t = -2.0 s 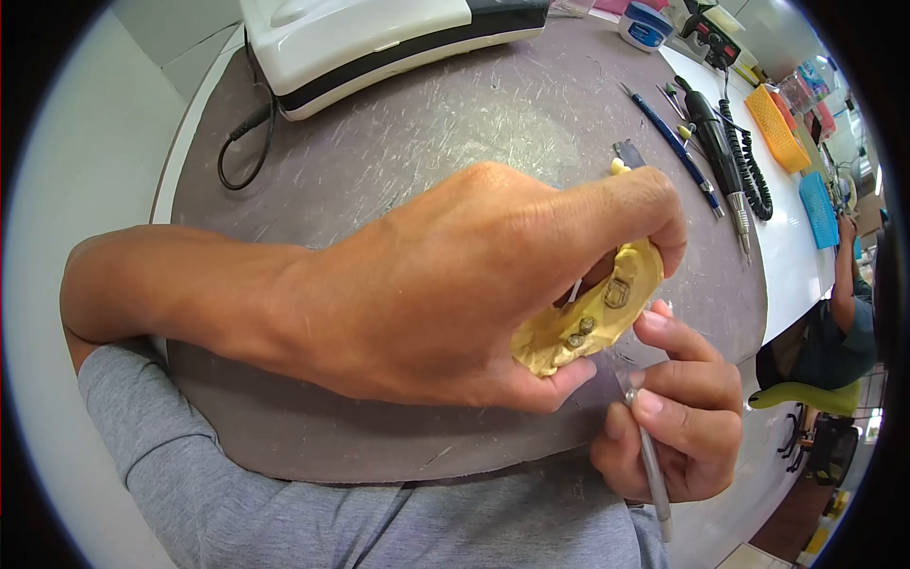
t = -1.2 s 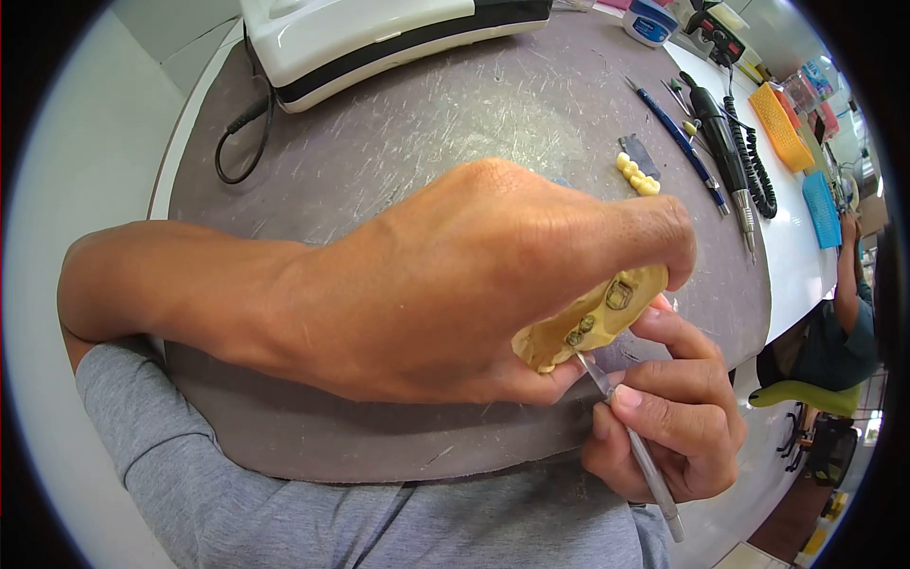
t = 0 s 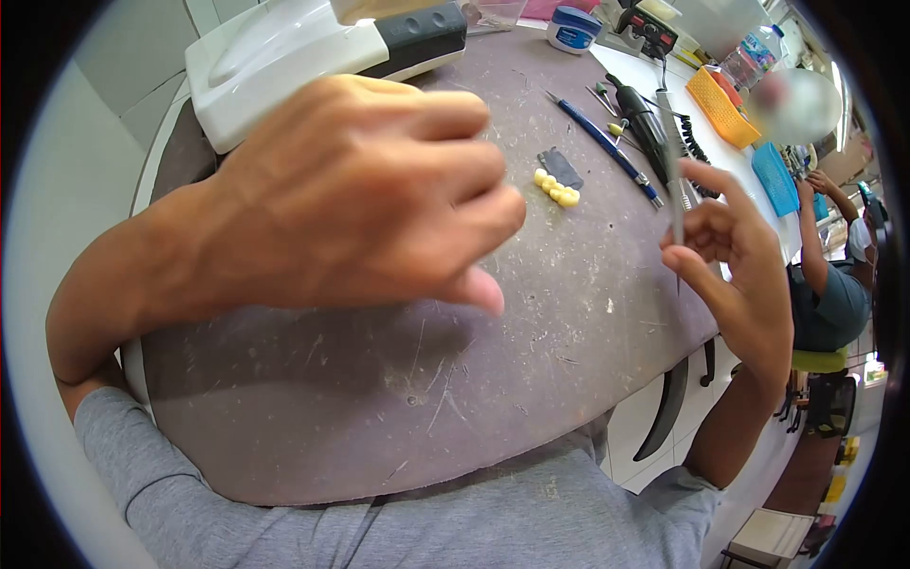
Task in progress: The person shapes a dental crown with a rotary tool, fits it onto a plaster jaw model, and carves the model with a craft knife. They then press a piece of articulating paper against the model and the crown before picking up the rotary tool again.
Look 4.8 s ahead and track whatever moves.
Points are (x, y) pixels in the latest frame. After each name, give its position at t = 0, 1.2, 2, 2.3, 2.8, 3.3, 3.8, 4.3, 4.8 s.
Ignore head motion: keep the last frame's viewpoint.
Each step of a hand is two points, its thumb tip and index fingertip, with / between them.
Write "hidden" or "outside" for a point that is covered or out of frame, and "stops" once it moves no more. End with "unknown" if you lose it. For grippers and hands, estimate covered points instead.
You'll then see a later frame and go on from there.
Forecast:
yellow plaster jaw model: (455, 209) (511, 222) (558, 150) (548, 204) (552, 214) (558, 217) (558, 209) stops
silver craft knife: (673, 185) (593, 159) stops
ivory dental crown bridge: (556, 188) (605, 227) (666, 204) (610, 235) (584, 244) (585, 243) (585, 235) stops
left hand: (498, 303)/(461, 189) (457, 210)/(557, 189) (534, 228)/(572, 105) (544, 285)/(551, 159) (548, 292)/(554, 166) (550, 295)/(557, 167) (555, 294)/(557, 160) stops
right hand: (674, 249)/(674, 184) (625, 243)/(628, 223) (661, 212)/(659, 183) (614, 247)/(606, 215) (584, 249)/(586, 219) (580, 249)/(588, 216) (574, 252)/(586, 216) (587, 240)/(590, 215) (575, 240)/(588, 220)

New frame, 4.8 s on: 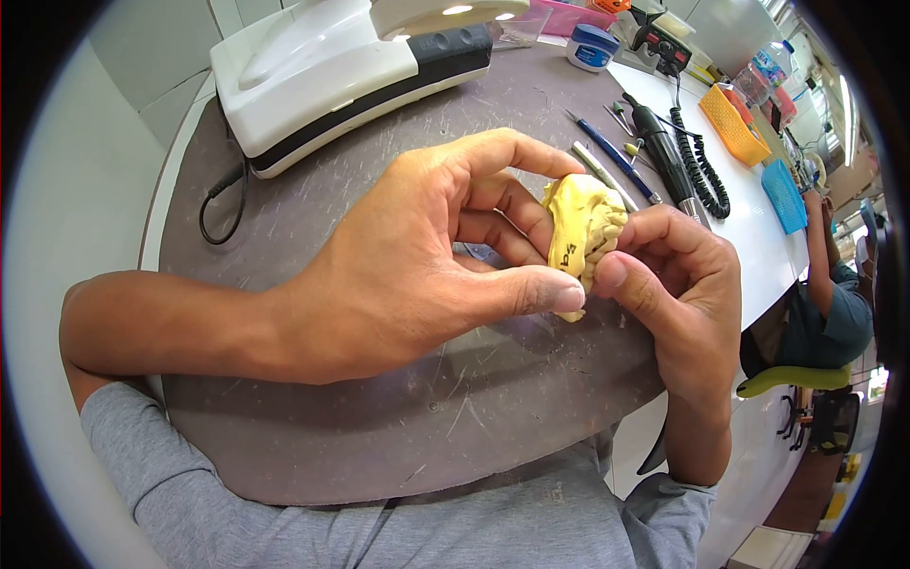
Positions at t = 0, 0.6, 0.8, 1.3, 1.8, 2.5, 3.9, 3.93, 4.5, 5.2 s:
yellow plaster jaw model: (579, 230) (578, 236) (579, 240) (577, 233) (578, 234) (582, 246) (586, 257) (584, 257) (583, 259) (564, 235)
ivory dental crown bridge: (599, 252) (599, 250) (598, 255) (596, 248) (595, 250) (600, 256) (604, 269) (603, 269) (601, 268) (536, 204)
left hand: (578, 310)/(578, 181) (576, 315)/(581, 182) (571, 323)/(583, 187) (567, 304)/(576, 183) (568, 298)/(574, 185) (580, 299)/(581, 187) (568, 323)/(595, 195) (568, 323)/(595, 195) (568, 327)/(598, 199) (523, 217)/(542, 182)
right hand: (592, 262)/(604, 242) (585, 270)/(600, 253) (584, 277)/(603, 259) (591, 278)/(588, 255) (579, 286)/(580, 269) (589, 290)/(586, 279) (600, 288)/(594, 269) (600, 290)/(595, 268) (587, 292)/(595, 276) (599, 195)/(600, 176)

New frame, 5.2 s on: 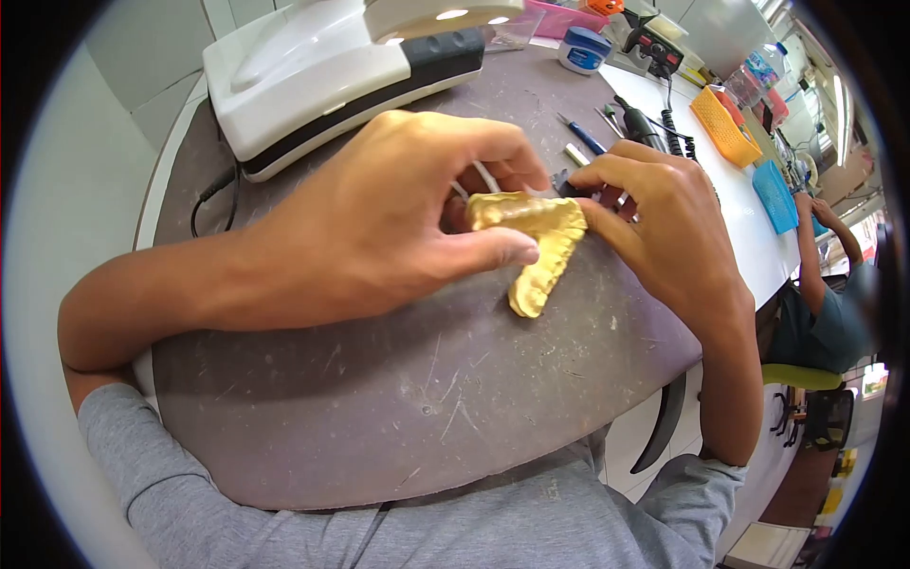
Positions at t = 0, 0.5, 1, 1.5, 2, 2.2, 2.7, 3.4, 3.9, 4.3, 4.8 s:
yellow plaster jaw model: (552, 242) (561, 298) (557, 300) (555, 299) (556, 283) (558, 283) (555, 298) (546, 310) stops
ivory dental crown bridge: (523, 211) (532, 237) (540, 263) (543, 263) (547, 256) (548, 256) (547, 267) (559, 276) stops
dark articulating paper: (572, 186) (596, 222) (591, 244) (605, 235) (617, 234) (621, 236) (631, 251) (579, 331) (598, 318) (598, 279) (584, 275)
left hand: (511, 224)/(529, 187) (528, 269)/(533, 243) (532, 231)/(538, 217) (485, 260)/(551, 217) (517, 242)/(537, 221) (518, 240)/(535, 224) (505, 259)/(529, 239) (533, 279)/(535, 261) (526, 278)/(524, 261) stops
right hand: (588, 200)/(589, 180) (614, 219)/(607, 224) (604, 248)/(593, 230) (624, 233)/(606, 226) (614, 245)/(606, 233) (625, 237)/(615, 228) (641, 250)/(643, 227) (595, 318)/(606, 312) (609, 301)/(624, 293) (608, 270)/(616, 257) (591, 276)/(591, 255)

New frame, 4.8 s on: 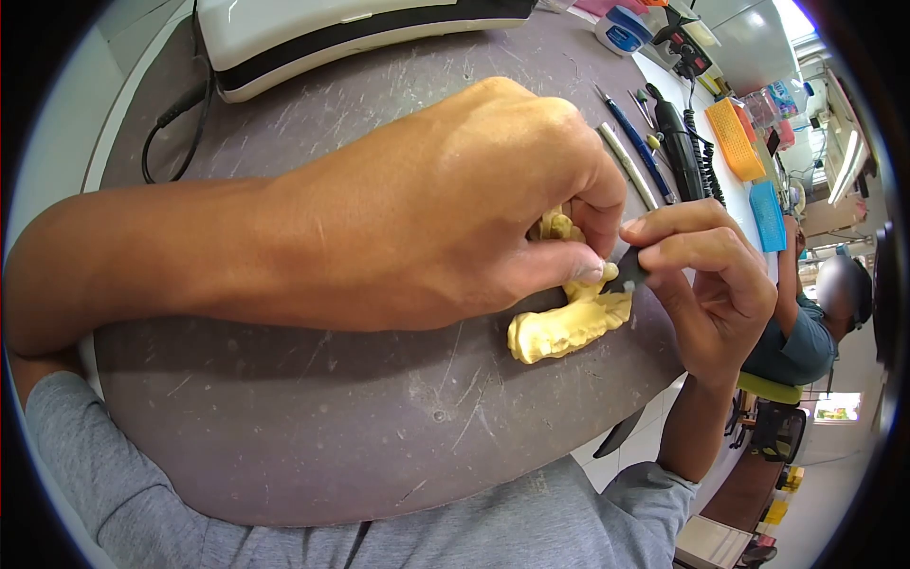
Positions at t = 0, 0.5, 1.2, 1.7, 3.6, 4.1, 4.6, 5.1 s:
dark articulating paper: (627, 270) (630, 267) (627, 278) (627, 274) (644, 280) (638, 283) (671, 257) (662, 284)
left hand: (582, 269)/(577, 241) (585, 265)/(558, 242) (587, 252)/(567, 223) (573, 262)/(557, 240) unknown
right hand: (631, 272)/(641, 251) (632, 286)/(652, 219) (632, 271)/(631, 240) (628, 278)/(627, 265) (641, 285)/(647, 269) (633, 286)/(646, 270) (672, 268)/(678, 252) (663, 270)/(672, 256)

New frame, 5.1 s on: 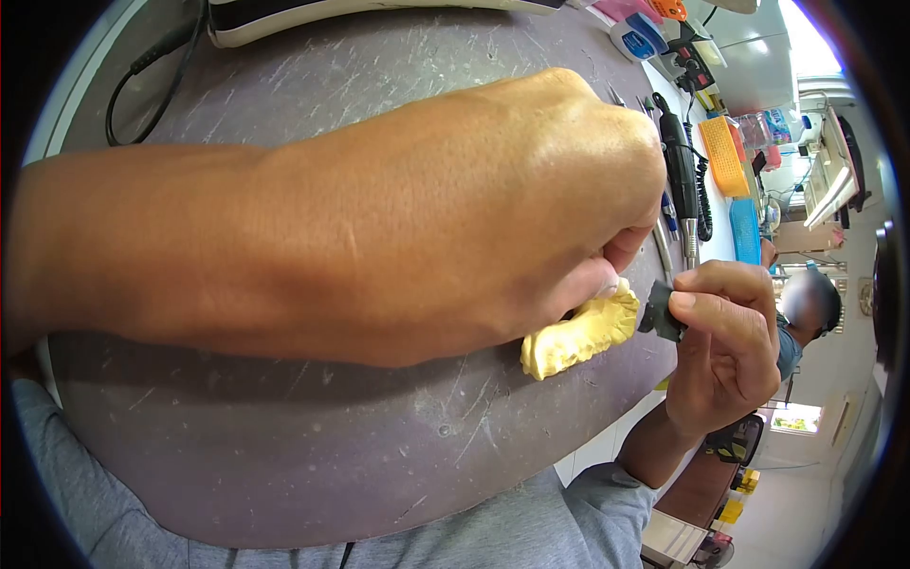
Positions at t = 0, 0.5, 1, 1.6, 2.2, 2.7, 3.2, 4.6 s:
yellow plaster jaw model: (586, 330) (568, 354) (566, 352) (567, 355) (557, 365) (562, 362) (559, 356) (539, 396)
ivory dental crown bridge: (621, 286) (614, 304) (613, 299) hidden hidden hidden hidden hidden
dark articulating paper: (661, 312) (630, 331) (633, 326) (652, 329) (626, 337) (624, 328) (622, 324) (615, 356)
left hand: (575, 280)/(567, 256) (558, 296)/(552, 268) (574, 287)/(562, 263) (588, 302)/(586, 270) (582, 301)/(576, 280) (568, 298)/(564, 279) (582, 271)/(566, 253) (556, 293)/(569, 272)
right hand: (666, 299)/(681, 289) (626, 338)/(644, 315) (627, 327)/(644, 303) (664, 294)/(683, 274) (668, 300)/(688, 254) (659, 325)/(703, 270) (624, 304)/(633, 275) (624, 320)/(632, 315)

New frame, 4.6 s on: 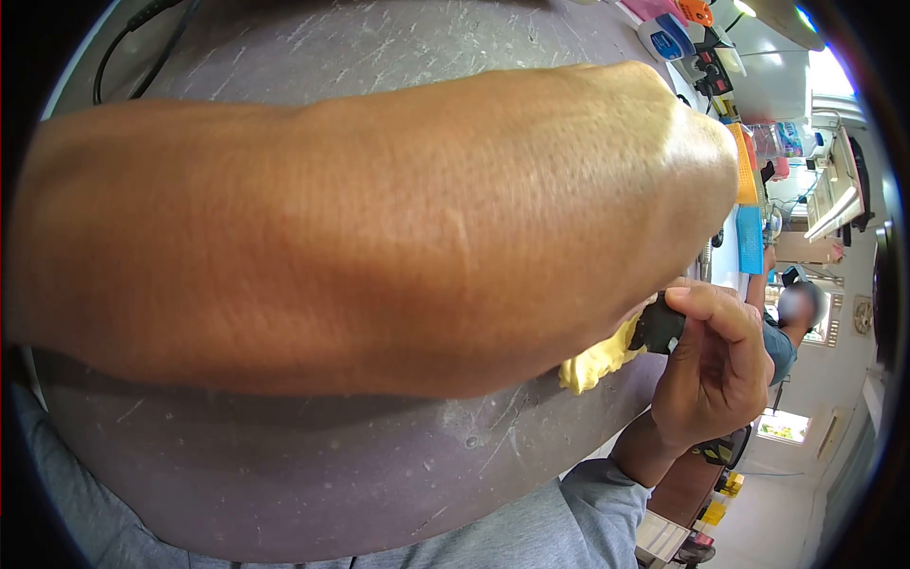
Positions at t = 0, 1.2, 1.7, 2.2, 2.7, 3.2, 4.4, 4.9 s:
yellow plaster jaw model: (601, 357) (611, 341) (630, 318) (656, 284) (654, 284) (640, 269) (638, 245) (638, 266)
ivory dental crown bridge: hidden hidden hidden (658, 252) (661, 249) (665, 245) (642, 252) (648, 275)
dark articulating paper: (658, 326) (666, 313) (689, 304) (690, 332) (680, 313) (718, 316) (724, 335) (687, 288)
left hand: (621, 261)/(631, 243) (619, 271)/(653, 246) (640, 273)/(689, 248) (605, 212)/(650, 188) (636, 207)/(644, 177) (696, 183)/(717, 136) (592, 191)/(679, 217) (627, 263)/(628, 231)
right hand: (665, 295)/(676, 288) (676, 284)/(683, 280) (698, 285)/(702, 278) (690, 298)/(692, 296) (692, 295)/(685, 285) (722, 298)/(706, 280) (729, 319)/(719, 295) (698, 275)/(721, 265)

